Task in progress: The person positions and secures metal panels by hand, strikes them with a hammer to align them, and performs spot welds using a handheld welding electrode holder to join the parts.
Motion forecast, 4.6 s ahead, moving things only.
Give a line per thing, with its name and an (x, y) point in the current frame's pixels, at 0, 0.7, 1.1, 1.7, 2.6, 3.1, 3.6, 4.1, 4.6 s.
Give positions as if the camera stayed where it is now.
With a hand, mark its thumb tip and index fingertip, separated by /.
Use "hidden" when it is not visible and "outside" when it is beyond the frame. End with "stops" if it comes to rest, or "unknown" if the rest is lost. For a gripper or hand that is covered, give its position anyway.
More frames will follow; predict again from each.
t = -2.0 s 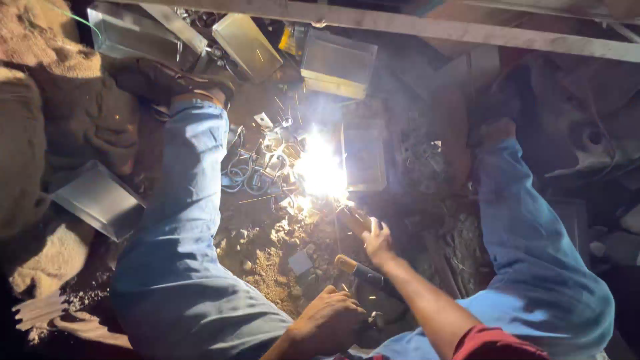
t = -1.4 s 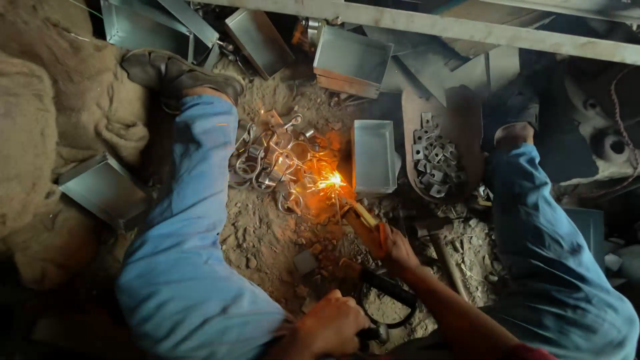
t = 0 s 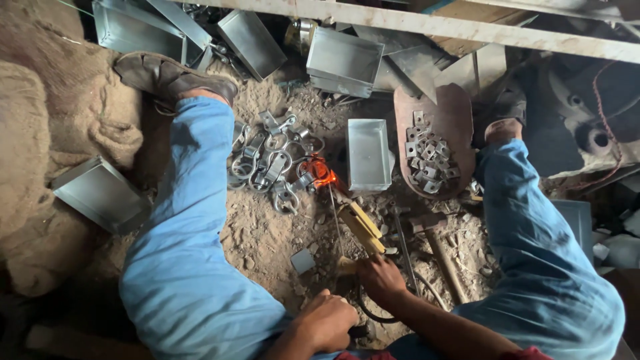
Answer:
rectangular sheet-metal tray with slot: (368, 154) (368, 154) (368, 154) (368, 154) (376, 159) (404, 132) (393, 135) (370, 160) (372, 163)
large steel bolt punch: (357, 332) (361, 333) (369, 336) (364, 251) (315, 178) (260, 165) (256, 168) (260, 170) (263, 172)
black electrode holder with yellow tip: (368, 272) (326, 287) (329, 296) (350, 304) stops
left hand: (339, 334)/(342, 333) (344, 333)/(350, 334) (354, 338)/(361, 330) (370, 267)/(358, 256) (331, 184)/(316, 187) (266, 159)/(263, 161) (263, 161)/(261, 163) (266, 163)/(263, 165) (270, 165)/(267, 165)
right hand: (367, 278)/(363, 268) (329, 295)/(317, 282) (339, 299)/(327, 280) (426, 241)/(432, 225) (355, 203)/(368, 189) (447, 154)/(427, 146) (392, 174)/(396, 167) (364, 206)/(364, 193) (432, 236)/(435, 210)

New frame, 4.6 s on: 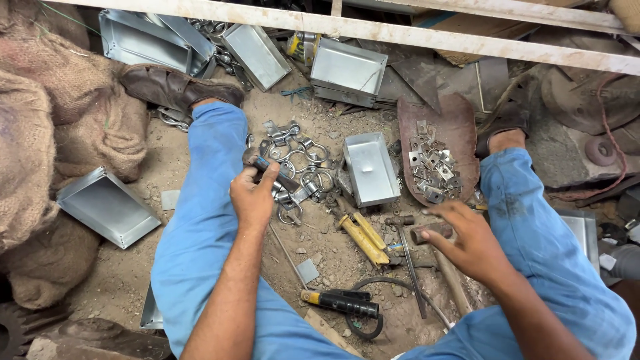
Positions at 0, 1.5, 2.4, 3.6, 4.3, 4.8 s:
wooden-handled hammer: (445, 263) (445, 263) (460, 242) (598, 178) (477, 141) (611, 131)
large steel bolt punch: (269, 171) (300, 179) (372, 148) (372, 151) (363, 139) (369, 144)
left hand: (275, 165)/(273, 165) (307, 178)/(302, 182) (381, 159)/(370, 150) (380, 160)/(370, 150) (373, 150)/(365, 146) (377, 156)/(367, 149)
right hand: (424, 237)/(428, 214) (414, 246)/(416, 229) (440, 268)/(447, 259) (497, 180)/(493, 196) (455, 208)/(458, 216) (551, 184)/(540, 193)

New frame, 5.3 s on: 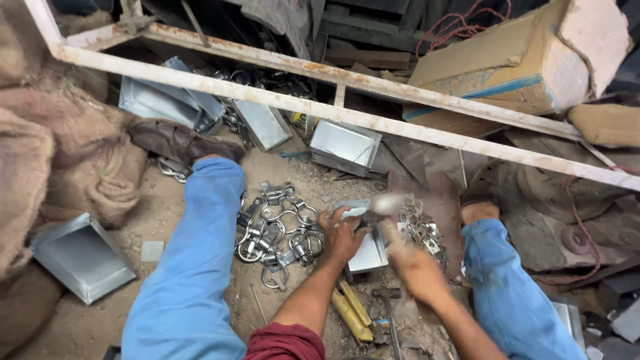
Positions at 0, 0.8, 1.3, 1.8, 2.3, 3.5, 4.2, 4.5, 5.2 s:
wooden-handled hammer: (394, 234) outside (515, 262) (426, 245) (574, 268) (588, 269) (406, 243) (429, 264) (433, 299)
large steel bolt punch: (360, 226) (357, 216) (356, 224) (367, 224) (353, 216) (347, 215) (350, 223) (348, 214) (307, 251)
left hand: (367, 233)/(359, 222) (365, 229)/(353, 220) (363, 234)/(351, 226) (371, 235)/(365, 224) (361, 227)/(350, 219) (358, 225)/(349, 216) (356, 235)/(350, 226) (358, 225)/(352, 217) (313, 232)/(310, 238)
right hand: (399, 256)/(406, 270) (571, 308)/(570, 323) (469, 269)/(479, 284) (415, 272)/(422, 286) (516, 290)/(523, 309) (502, 278)/(511, 300) (402, 262)/(405, 280) (424, 280)/(425, 298) (429, 322)/(433, 336)

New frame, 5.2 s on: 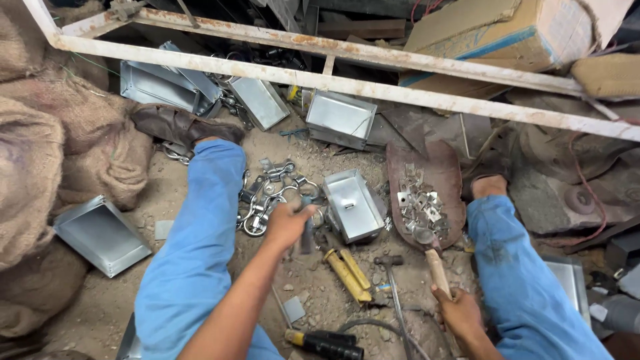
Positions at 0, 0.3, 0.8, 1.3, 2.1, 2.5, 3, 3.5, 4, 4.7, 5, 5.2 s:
rectangular sheet-metal tray with slot: (353, 205) (353, 205) (337, 203) (354, 217) (336, 216) (352, 225) stops
wooden-handled hammer: (435, 266) (430, 281) (426, 285) stops
large steel bolt punch: (306, 226) (266, 236) (248, 230) (234, 209) (288, 245) (306, 275) (304, 287) stops
steel ring latch: (272, 251) (272, 251) (272, 251) (272, 251) (272, 251) (272, 251) (270, 245) (268, 240) (266, 235) (326, 242) (340, 222) (355, 196)
left hand: (311, 207)/(309, 214) (266, 212)/(276, 222) (249, 209)/(255, 214) (235, 188)/(240, 195) (296, 226)/(298, 227) (319, 257)/(319, 265) (279, 234)/(276, 232) (287, 251)/(280, 252) (277, 231)/(270, 240) (324, 227)/(322, 229) (334, 200)/(332, 200) (360, 180)/(357, 175)
right hand: (432, 288)/(436, 301) (428, 302)/(446, 298) (336, 240)/(340, 233) (400, 243)/(384, 235) (344, 251)/(348, 229) (404, 309)/(402, 286) (392, 309)/(388, 288) (384, 310)/(382, 288) (381, 309)/(379, 287) (314, 251)/(319, 227) (342, 231)/(336, 220) (359, 197)/(354, 196)

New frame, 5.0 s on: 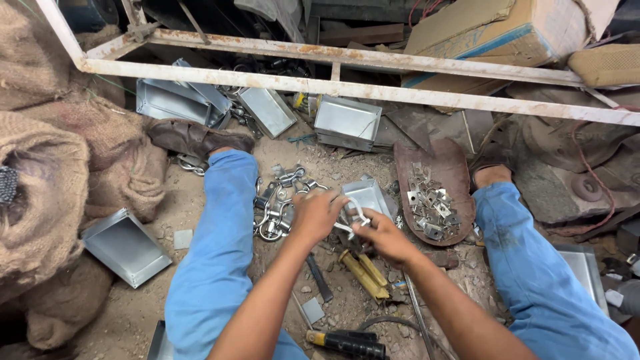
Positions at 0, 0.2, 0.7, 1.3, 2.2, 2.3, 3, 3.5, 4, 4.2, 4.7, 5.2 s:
rectangular sheet-metal tray with slot: (368, 202) (368, 202) (378, 206) (379, 209) (387, 211) (390, 213) (387, 219) (377, 219) (366, 217) (367, 216) (367, 213) (359, 213)
wooden-handled hammer: (442, 268) (442, 268) (442, 268) (442, 268) (442, 268) (442, 268) (446, 282) (440, 283) (439, 284) (446, 285) (437, 220) (378, 216)
steel ring latch: (351, 219) (365, 196) (370, 197) (363, 204) (364, 203) (366, 203) (362, 206) (358, 207) stops
left hand: (345, 199)/(343, 200) (369, 179)/(366, 175) (372, 178)/(370, 175) (365, 183)/(363, 178) (365, 184)/(362, 187) (364, 185)/(362, 184) (356, 185)/(351, 182) (355, 184)/(350, 185) (355, 189)/(352, 187) stops
right hand: (354, 229)/(348, 219) (370, 196)/(364, 196) (373, 222)/(380, 213) (386, 244)/(382, 243) (385, 240)/(380, 235) (385, 240)/(380, 236) (419, 298)/(426, 289) (425, 303)/(441, 300) (440, 307)/(456, 306) (450, 296)/(457, 312) (439, 243)/(433, 257) (385, 234)/(390, 250)

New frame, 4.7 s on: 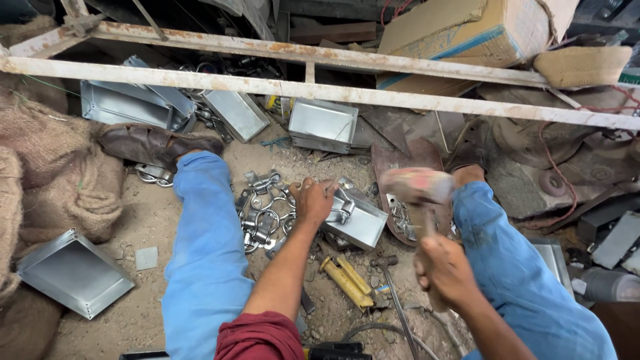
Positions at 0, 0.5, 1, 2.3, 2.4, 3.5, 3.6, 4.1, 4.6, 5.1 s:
rectangular sheet-metal tray with slot: (357, 219) (354, 222) (353, 223) (348, 224) (349, 224) (348, 230) (352, 232) (351, 231) (340, 208) (344, 213)
wooden-handled hammer: (426, 222) (367, 221) (369, 223) (378, 226) (383, 224) (361, 225) (368, 226) (370, 227) (414, 233) (426, 286)
steel ring latch: (341, 208) (339, 210) (339, 212) (339, 207) (339, 208) (337, 215) (339, 217) (340, 216) (349, 212) (346, 221)
left hand: (337, 188)/(333, 186) (339, 190)/(337, 188) (337, 191)/(334, 189) (339, 187)/(336, 184) (339, 187)/(336, 184) (341, 194)/(340, 191) (343, 195)/(341, 192) (343, 198)/(342, 196) (367, 225)/(357, 220) (366, 249)/(354, 245)
right hand: (425, 243)/(419, 257) (370, 236)/(375, 252) (373, 241)/(375, 254) (380, 241)/(383, 258) (384, 239)/(387, 258) (368, 235)/(373, 251) (370, 240)/(371, 256) (372, 238)/(371, 257) (417, 257)/(416, 270) (422, 307)/(437, 303)

